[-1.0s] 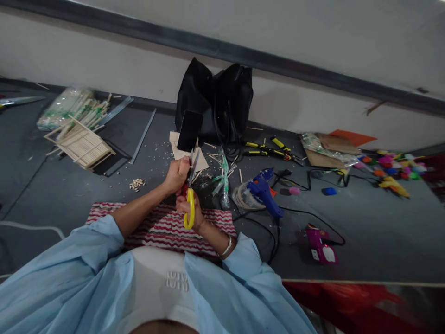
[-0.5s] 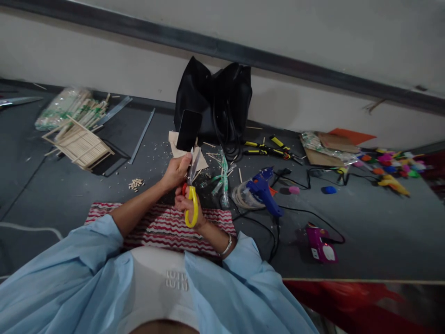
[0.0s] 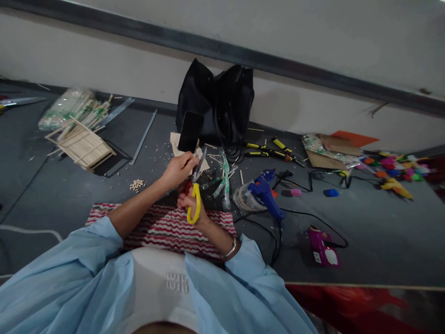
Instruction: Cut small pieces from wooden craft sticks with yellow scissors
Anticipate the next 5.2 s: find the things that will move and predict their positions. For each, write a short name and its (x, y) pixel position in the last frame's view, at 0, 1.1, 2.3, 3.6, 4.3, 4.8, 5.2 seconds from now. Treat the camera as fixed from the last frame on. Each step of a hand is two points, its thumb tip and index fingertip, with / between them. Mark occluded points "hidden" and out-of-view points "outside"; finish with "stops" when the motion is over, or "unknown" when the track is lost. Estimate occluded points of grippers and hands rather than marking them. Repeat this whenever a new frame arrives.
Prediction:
left hand: (197, 158)/(191, 166) (196, 158)/(195, 155) (200, 160)/(195, 163) (197, 161)/(194, 164) (197, 158)/(191, 166) (198, 159)/(188, 167) (199, 155)/(192, 166)
right hand: (181, 201)/(186, 193) (185, 197)/(183, 185) (186, 196)/(188, 181) (188, 195)/(190, 186) (186, 194)/(189, 185) (186, 195)/(188, 184) (188, 195)/(190, 190)

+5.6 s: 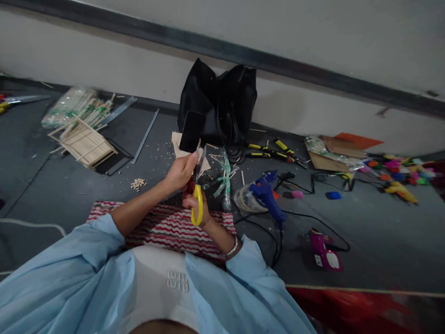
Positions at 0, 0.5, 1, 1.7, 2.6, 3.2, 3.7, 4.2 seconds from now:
thin wooden craft stick: (198, 149) (195, 158) (196, 159) (195, 159) (195, 146) stops
left hand: (197, 153)/(190, 169) (197, 157)/(189, 171) (196, 159)/(190, 171) (197, 157)/(188, 170) (192, 142)/(196, 147) (202, 156)/(197, 157) (203, 159)/(199, 161) (204, 160)/(200, 162)
right hand: (184, 198)/(185, 193) (180, 201)/(189, 198) (178, 202)/(189, 197) (178, 208)/(186, 198) (187, 192)/(191, 188) stops

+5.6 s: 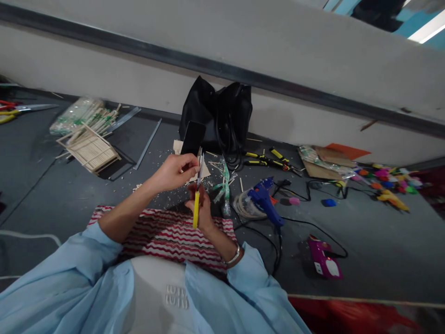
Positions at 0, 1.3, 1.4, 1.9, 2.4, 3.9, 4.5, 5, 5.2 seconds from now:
right hand: (188, 202)/(189, 190) (188, 202)/(190, 191) (188, 202)/(189, 191) (187, 199)/(191, 194) (187, 199)/(190, 191) (184, 205)/(186, 198) (184, 211)/(186, 201) (183, 206)/(188, 200) (185, 202)/(189, 196)

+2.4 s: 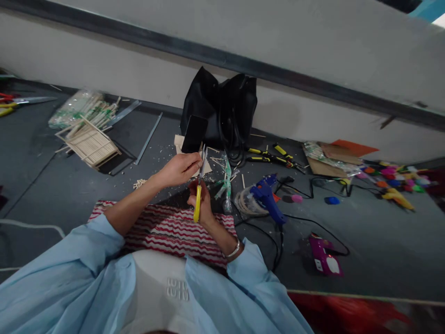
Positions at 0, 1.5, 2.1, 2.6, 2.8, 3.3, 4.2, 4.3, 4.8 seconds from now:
thin wooden craft stick: (200, 152) (201, 153) (199, 159) (198, 159) (198, 154) (198, 156) (203, 157) (202, 157) (199, 162)
right hand: (188, 195)/(191, 187) (185, 200)/(187, 194) (185, 207)/(187, 197) (184, 201)/(189, 196) (186, 198)/(190, 191) (189, 200)/(191, 180) (187, 198)/(190, 194) unknown

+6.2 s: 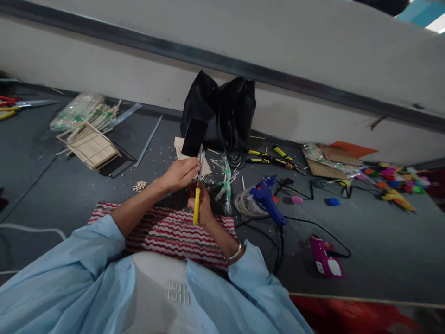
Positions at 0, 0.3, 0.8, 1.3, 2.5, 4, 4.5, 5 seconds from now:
yellow and red handled scissors: (198, 184) (199, 185) (199, 186) (198, 184) (199, 184) (196, 185) (201, 192) (200, 191)
left hand: (199, 167)/(195, 173) (199, 168)/(195, 174) (200, 167)/(194, 174) (199, 166)/(193, 173) (200, 163)/(193, 173) (201, 162)/(200, 168) (206, 168)/(206, 175) (204, 168)/(204, 176)
right hand: (189, 199)/(189, 187) (189, 199)/(191, 191) (188, 200)/(190, 193) (188, 201)/(189, 191) (188, 197)/(192, 194) (184, 200)/(188, 197) (185, 203)/(191, 199) (185, 205)/(190, 200)

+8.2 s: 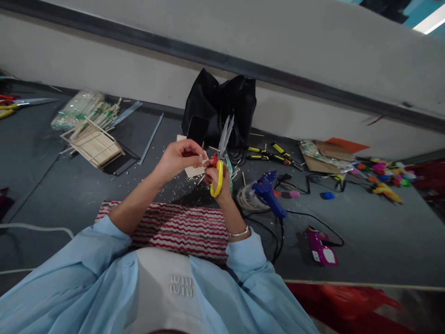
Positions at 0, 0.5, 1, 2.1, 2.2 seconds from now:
yellow and red handled scissors: (220, 158) (209, 164) stops
thin wooden craft stick: (206, 161) (199, 150) (199, 156) stops
left hand: (205, 159)/(203, 156) (202, 146)/(199, 144) (201, 150)/(199, 147) (203, 152)/(199, 152) (203, 152)/(200, 153)

